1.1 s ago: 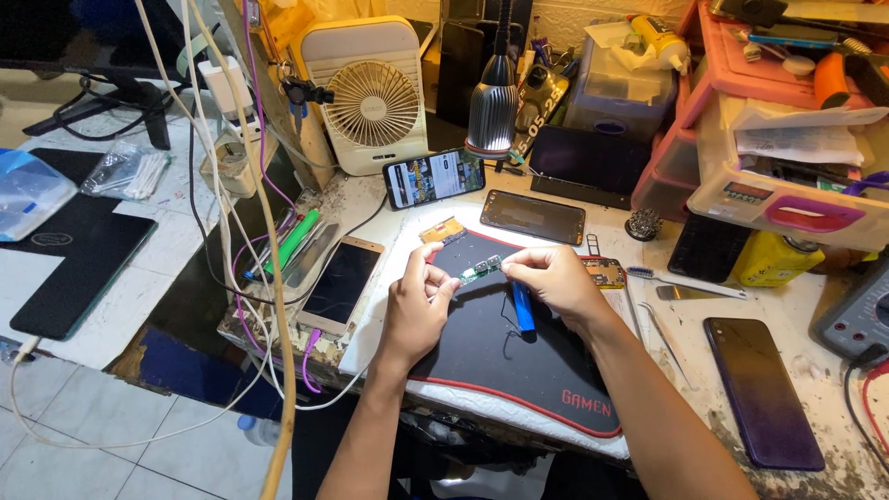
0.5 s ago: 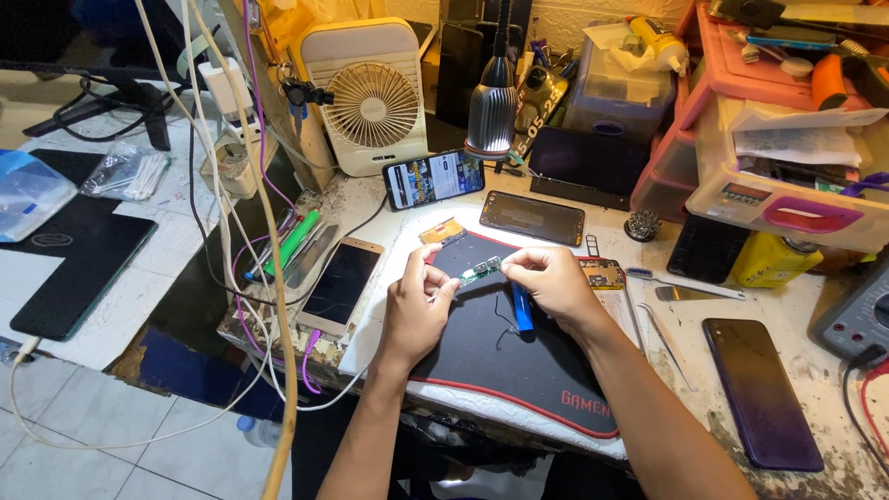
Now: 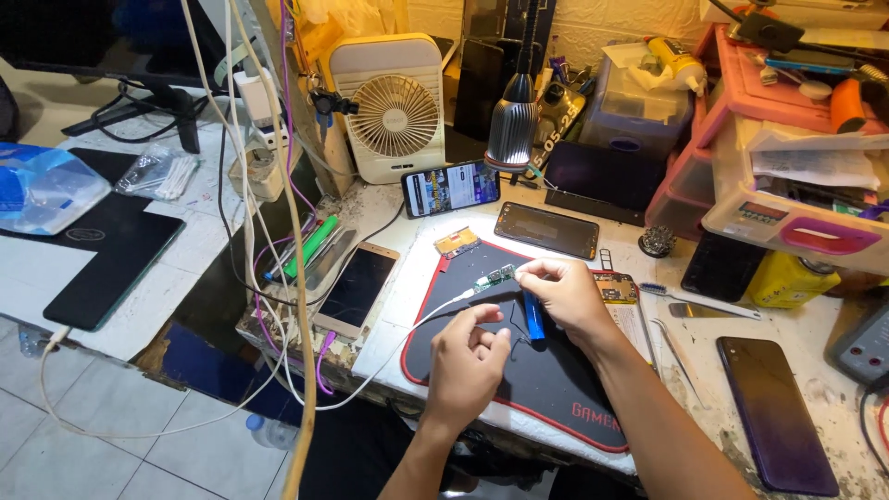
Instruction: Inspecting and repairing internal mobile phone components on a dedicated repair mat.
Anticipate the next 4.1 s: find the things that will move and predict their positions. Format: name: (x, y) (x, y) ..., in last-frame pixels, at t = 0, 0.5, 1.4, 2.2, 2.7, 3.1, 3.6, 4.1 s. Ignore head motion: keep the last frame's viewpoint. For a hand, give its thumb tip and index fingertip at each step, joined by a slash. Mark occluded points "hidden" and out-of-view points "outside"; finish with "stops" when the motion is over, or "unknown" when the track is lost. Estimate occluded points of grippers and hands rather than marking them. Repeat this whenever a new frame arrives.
left hand: (504, 331)/(500, 311) (490, 316)/(501, 304) (486, 301)/(489, 300) stops
right hand: (517, 276)/(512, 282) (518, 278)/(513, 280) (520, 270)/(513, 264) (520, 272)/(514, 265) (520, 272)/(513, 265) (520, 273)/(513, 266) (520, 273)/(515, 275) (520, 273)/(515, 274)

